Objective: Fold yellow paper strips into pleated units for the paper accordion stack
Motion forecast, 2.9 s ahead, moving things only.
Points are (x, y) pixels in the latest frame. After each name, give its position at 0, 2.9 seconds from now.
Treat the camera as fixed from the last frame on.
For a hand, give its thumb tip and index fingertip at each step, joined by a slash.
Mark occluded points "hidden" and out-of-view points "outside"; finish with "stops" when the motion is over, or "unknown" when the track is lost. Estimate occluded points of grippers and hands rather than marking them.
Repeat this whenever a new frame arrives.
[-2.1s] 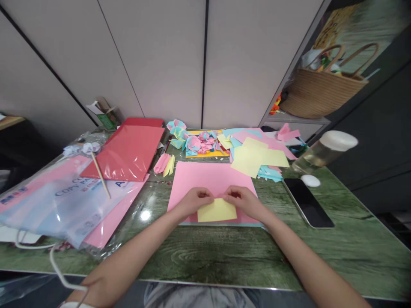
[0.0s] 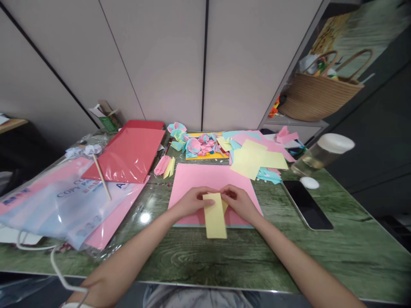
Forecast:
yellow paper strip: (215, 215) (225, 202)
left hand: (215, 201)/(219, 194) (223, 207)/(221, 192)

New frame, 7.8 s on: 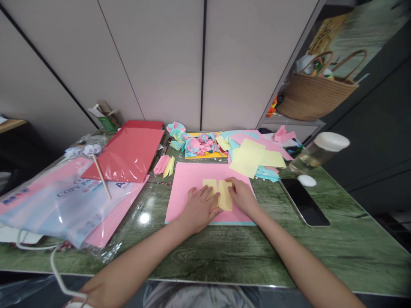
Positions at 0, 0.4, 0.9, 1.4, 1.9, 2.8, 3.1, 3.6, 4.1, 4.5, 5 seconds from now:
yellow paper strip: (225, 195) (226, 194) (226, 194) (225, 192) (226, 192) (228, 192) (228, 192) (228, 191) (230, 192) (231, 191) (236, 191)

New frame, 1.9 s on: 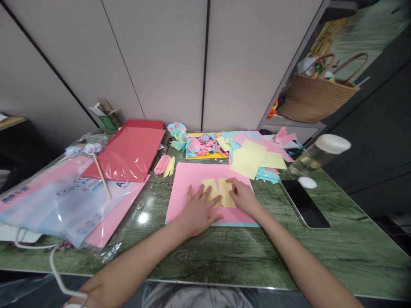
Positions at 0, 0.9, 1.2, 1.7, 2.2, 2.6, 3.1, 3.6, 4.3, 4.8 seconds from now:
yellow paper strip: (227, 192) (228, 193) (228, 193) (229, 192) (230, 192) (231, 192) (236, 192) (226, 190) (219, 194) (218, 196)
yellow paper strip: hidden (211, 190) (210, 189) (210, 189) (211, 190) (211, 190) (209, 189) (196, 181) (192, 183) (192, 183)
left hand: (222, 216)/(222, 197) (224, 220)/(223, 198) (228, 225)/(224, 200) (229, 226)/(226, 201) (229, 228)/(226, 202) (228, 228)/(227, 204) (227, 228)/(226, 203) (202, 196)/(201, 195) (205, 197)/(208, 199) (216, 216)/(221, 205)
right hand: (227, 189)/(227, 183) (228, 189)/(228, 183) (227, 189)/(228, 183) (228, 189)/(229, 183) (238, 191)/(231, 181) (239, 191)/(232, 181) (242, 190)/(236, 181) (234, 195)/(230, 192) (229, 197)/(229, 198) (229, 195)/(228, 195)

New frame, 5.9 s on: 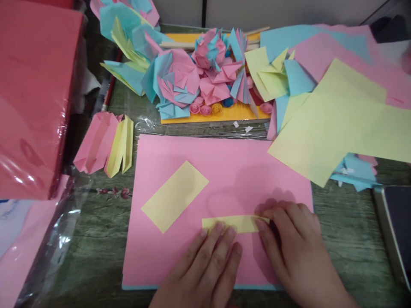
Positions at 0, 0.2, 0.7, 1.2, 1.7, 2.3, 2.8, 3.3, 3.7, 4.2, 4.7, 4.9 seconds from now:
yellow paper strip: (234, 224) (234, 224) (233, 224) (231, 223) (233, 222) (233, 222) (233, 224) (234, 228) (235, 230) (240, 228) (234, 243) (233, 240)
left hand: (236, 297)/(237, 247) (237, 297)/(238, 246) (239, 299)/(238, 247) (243, 306)/(245, 246) outside/(252, 247) outside/(253, 248) outside/(256, 252) outside/(234, 261) outside/(219, 266) (225, 284)/(221, 248) (220, 254)/(229, 228) (223, 254)/(230, 227)
right hand: (259, 225)/(261, 226) (259, 222)/(261, 225) (260, 222)/(261, 226) (261, 220)/(261, 224) (261, 223)/(259, 215) (263, 233)/(257, 206) (273, 231)/(260, 205) (268, 230)/(260, 203) (271, 227)/(261, 199) (284, 229)/(265, 220) (254, 272)/(251, 268) (245, 266)/(245, 259)

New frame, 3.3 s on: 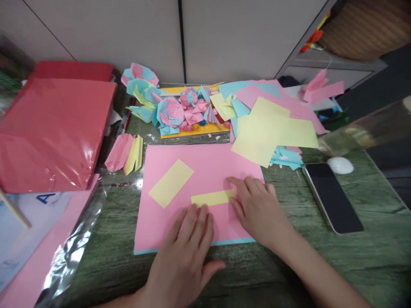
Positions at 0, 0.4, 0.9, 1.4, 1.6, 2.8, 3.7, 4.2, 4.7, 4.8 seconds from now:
yellow paper strip: (213, 198) (213, 199) (215, 195) (213, 207) stops
left hand: (224, 260)/(213, 218) (221, 253)/(204, 222) (205, 226)/(204, 208) (204, 215)/(210, 200) (206, 215)/(210, 199) (211, 225)/(209, 199) (213, 225)/(209, 199) (211, 223)/(209, 199) (213, 227)/(209, 200) (213, 227)/(209, 200)
right hand: (235, 197)/(229, 182) (237, 196)/(229, 179) (242, 192)/(232, 191) (225, 222)/(225, 222) (221, 221)/(222, 218) (221, 222)/(218, 222) (217, 218)/(218, 220) stops

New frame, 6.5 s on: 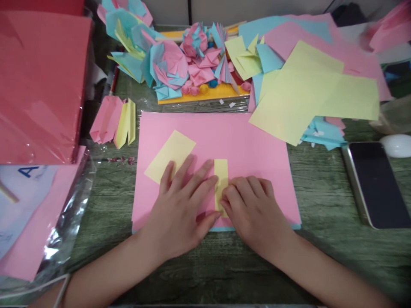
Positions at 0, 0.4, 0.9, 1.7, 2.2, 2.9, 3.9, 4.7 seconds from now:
yellow paper strip: (221, 187) (221, 188) (221, 188) (221, 189) (224, 197) stops
left hand: (218, 211)/(217, 181) (219, 210)/(216, 181) (219, 210)/(216, 180) (220, 216)/(219, 181) (221, 224)/(221, 188) stops
right hand: (224, 202)/(226, 200) (225, 201)/(227, 201) (225, 206)/(227, 200) (229, 187)/(231, 161) (228, 194)/(223, 168) (231, 201)/(219, 172) (231, 190)/(225, 172) (236, 190)/(228, 168)

